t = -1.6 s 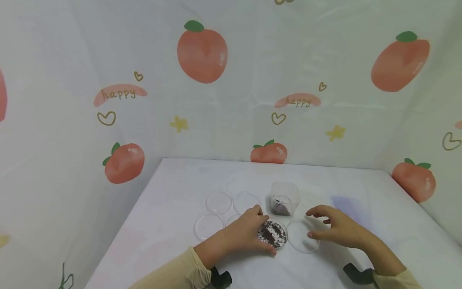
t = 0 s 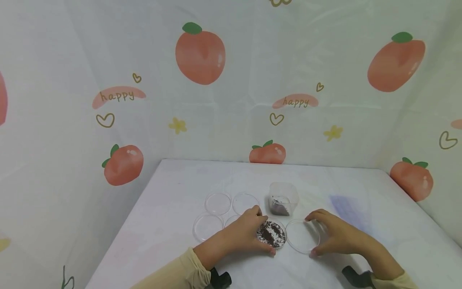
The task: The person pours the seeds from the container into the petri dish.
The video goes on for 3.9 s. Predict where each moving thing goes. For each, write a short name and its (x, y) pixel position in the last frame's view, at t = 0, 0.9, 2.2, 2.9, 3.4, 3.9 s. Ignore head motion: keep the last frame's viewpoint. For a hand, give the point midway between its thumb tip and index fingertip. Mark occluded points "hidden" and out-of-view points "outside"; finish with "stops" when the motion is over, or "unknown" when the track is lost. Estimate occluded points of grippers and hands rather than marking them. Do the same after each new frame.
clear round petri dish lid: (303, 236) (295, 229) (290, 238) (281, 244) (282, 242) (284, 234)
right hand: (307, 239) (294, 227) (287, 235) (283, 246) (284, 243) (288, 237)

